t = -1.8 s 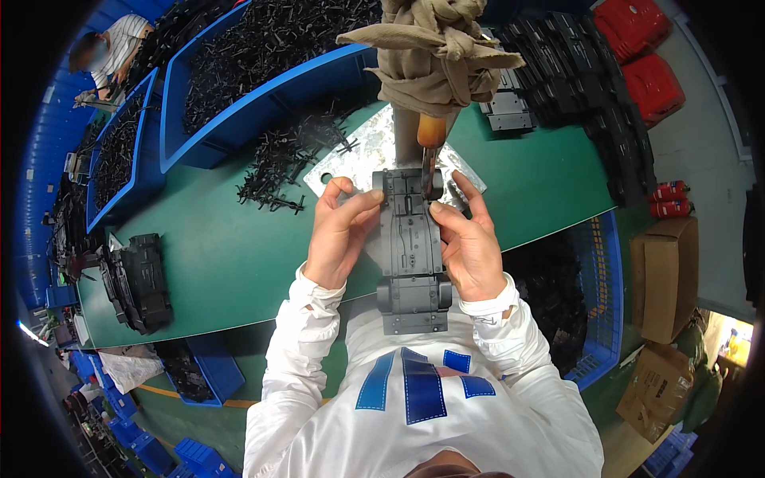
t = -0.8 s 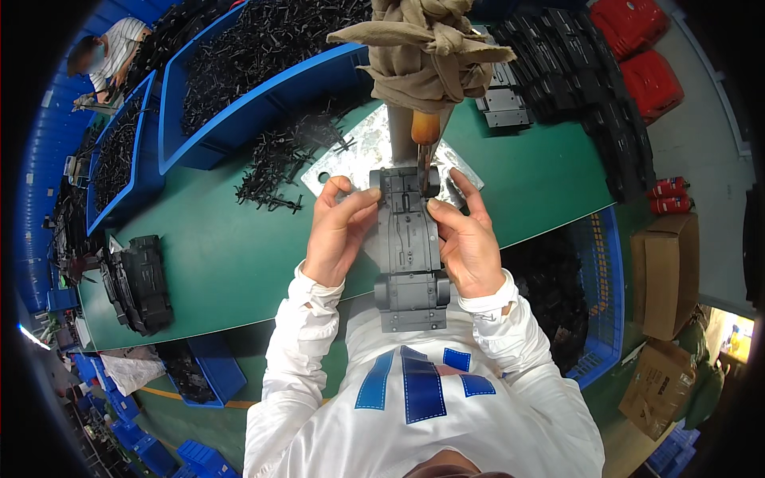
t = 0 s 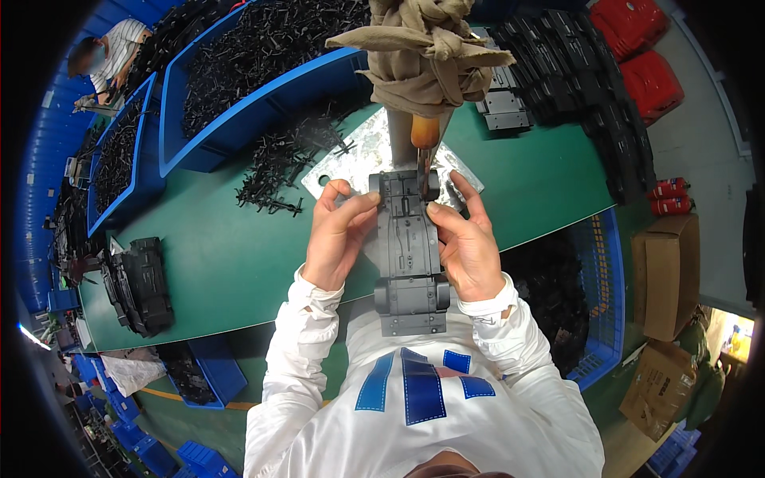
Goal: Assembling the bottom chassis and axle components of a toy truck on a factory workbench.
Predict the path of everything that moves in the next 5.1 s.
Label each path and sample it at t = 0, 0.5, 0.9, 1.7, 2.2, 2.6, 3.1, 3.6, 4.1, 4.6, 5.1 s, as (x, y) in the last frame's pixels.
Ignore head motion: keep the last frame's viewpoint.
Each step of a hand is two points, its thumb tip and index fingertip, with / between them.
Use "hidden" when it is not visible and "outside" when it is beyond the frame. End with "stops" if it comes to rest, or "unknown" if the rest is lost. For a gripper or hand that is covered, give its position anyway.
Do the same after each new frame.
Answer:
black plastic toy truck chassis: (409, 251) (408, 250) (410, 251) (414, 251) (428, 248) (434, 248) stops
left hand: (370, 195)/(353, 188) (369, 193)/(352, 189) (370, 196)/(353, 189) (377, 198)/(352, 187) (393, 195)/(370, 184) (400, 193)/(380, 185) (401, 194)/(383, 187) stops
right hand: (434, 209)/(449, 178) (434, 206)/(448, 179) (436, 209)/(450, 180) (438, 210)/(449, 181) (453, 207)/(466, 177) (460, 208)/(474, 179) (463, 208)/(473, 177) (465, 208)/(475, 176) (465, 208)/(479, 177) unknown

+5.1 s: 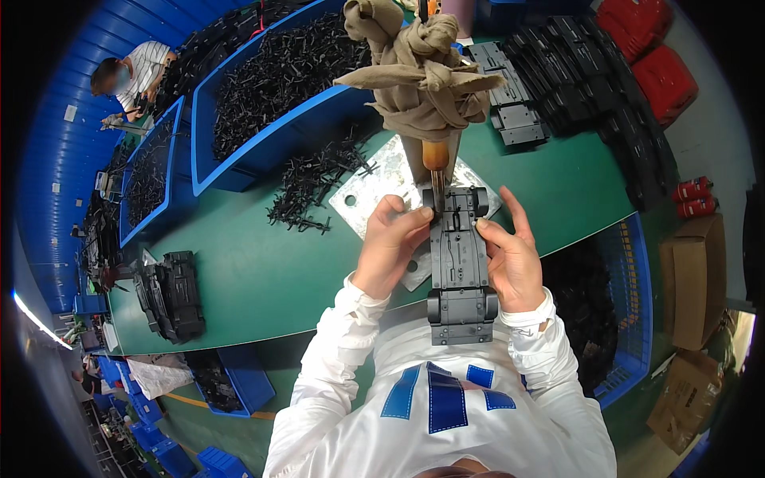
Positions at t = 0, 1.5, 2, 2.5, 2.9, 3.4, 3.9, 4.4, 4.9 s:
black plastic toy truck chassis: (459, 264) (460, 265) (460, 264) (460, 265) (461, 264) (462, 264) (461, 266) (460, 284) (462, 352)
right hand: (483, 224)/(499, 191) (484, 224)/(498, 191) (485, 224)/(499, 190) (484, 226)/(498, 190) (484, 223)/(502, 191) (485, 224)/(501, 190) (483, 226)/(495, 192) (481, 247)/(492, 215) (493, 327)/(533, 241)

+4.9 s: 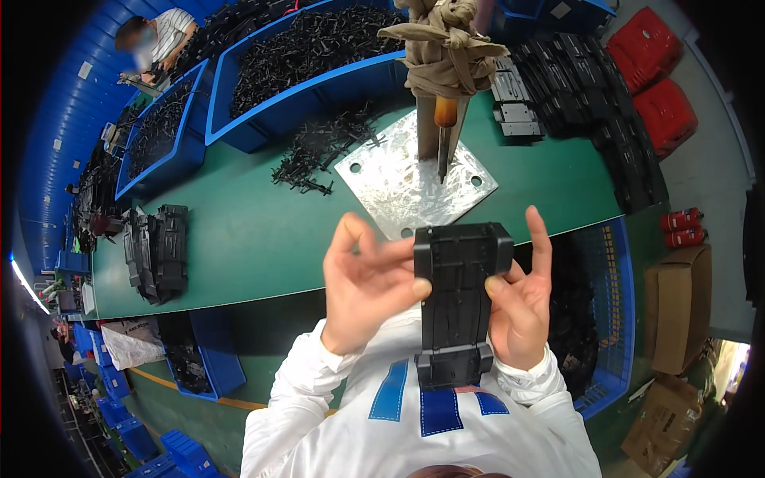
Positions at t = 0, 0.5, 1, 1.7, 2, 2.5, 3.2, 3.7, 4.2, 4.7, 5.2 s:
black plastic toy truck chassis: (457, 305) (478, 365) (470, 365) (456, 324) (451, 304) (453, 300) (444, 298) stops
left hand: (424, 285)/(367, 251) (444, 406)/(346, 335) (428, 404)/(338, 335) (408, 335)/(341, 279) (407, 294)/(352, 253) (418, 275)/(371, 240) (411, 271)/(364, 239) (410, 267)/(367, 237) (412, 262)/(372, 235) (413, 260)/(373, 235) unknown
right hand: (488, 281)/(527, 210) (511, 361)/(594, 250) (519, 358)/(589, 247) (483, 318)/(544, 226) (483, 287)/(526, 214) (484, 278)/(518, 214) (475, 274)/(509, 213) stops

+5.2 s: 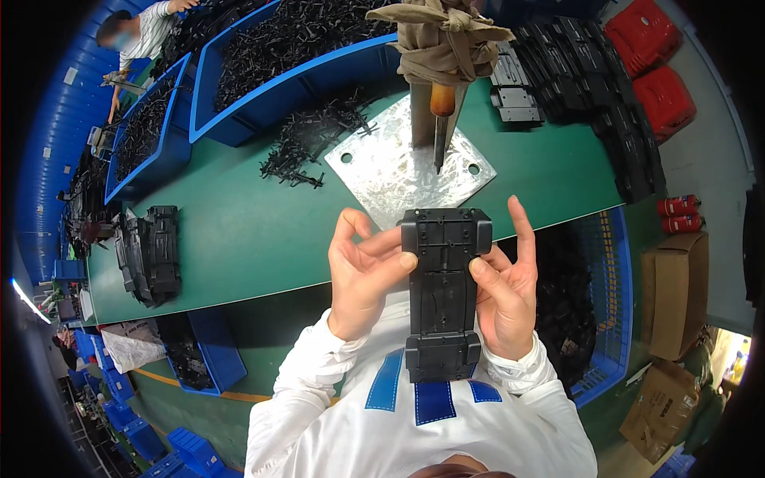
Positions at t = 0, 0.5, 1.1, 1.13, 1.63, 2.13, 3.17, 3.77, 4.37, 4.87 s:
black plastic toy truck chassis: (443, 292) (466, 361) (483, 402) (483, 401) (487, 399) (451, 303) (464, 413) (384, 288) (370, 282) (369, 283)
right hand: (475, 264)/(508, 204) (542, 390)/(612, 254) (557, 388)/(645, 300) (557, 387)/(644, 299) (551, 387)/(642, 296) (482, 283)/(527, 205) (517, 409)/(636, 292) (409, 254)/(446, 183) (388, 245)/(428, 186) (387, 246)/(429, 188)

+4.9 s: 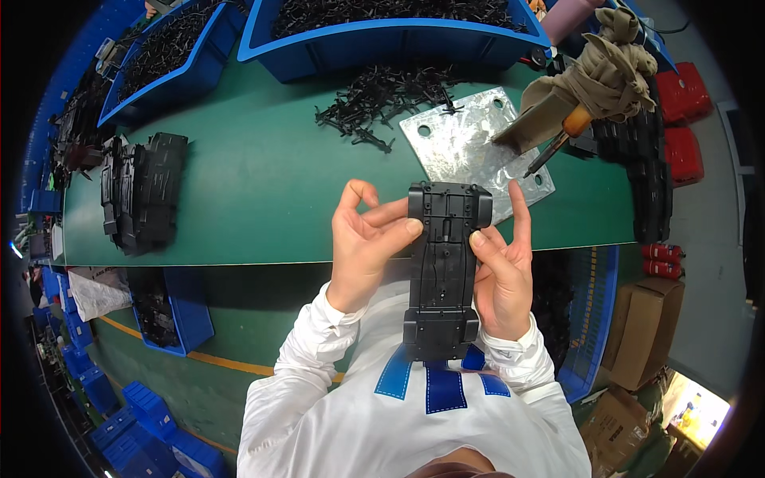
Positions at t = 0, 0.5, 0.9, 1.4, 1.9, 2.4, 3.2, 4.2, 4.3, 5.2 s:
black plastic toy truck chassis: (443, 270) (454, 273) (465, 278) (481, 274) (489, 267) (449, 239) (429, 213) (452, 253) (452, 266) (183, 176)
left hand: (413, 223)/(373, 202) (425, 230)/(383, 203) (441, 241)/(401, 207) (465, 290)/(469, 238) (482, 322)/(459, 250) (460, 295)/(408, 223) (422, 260)/(378, 205) (419, 269)/(391, 250) (418, 274)/(390, 259) (207, 184)/(165, 176)
right hand: (475, 236)/(510, 187) (487, 244)/(517, 193) (498, 252)/(517, 208) (513, 253)/(522, 216) (516, 238)/(504, 193) (620, 434)/(616, 430) (616, 474)/(605, 471) (608, 477)/(603, 463) (608, 475)/(601, 458) (497, 352)/(488, 334)

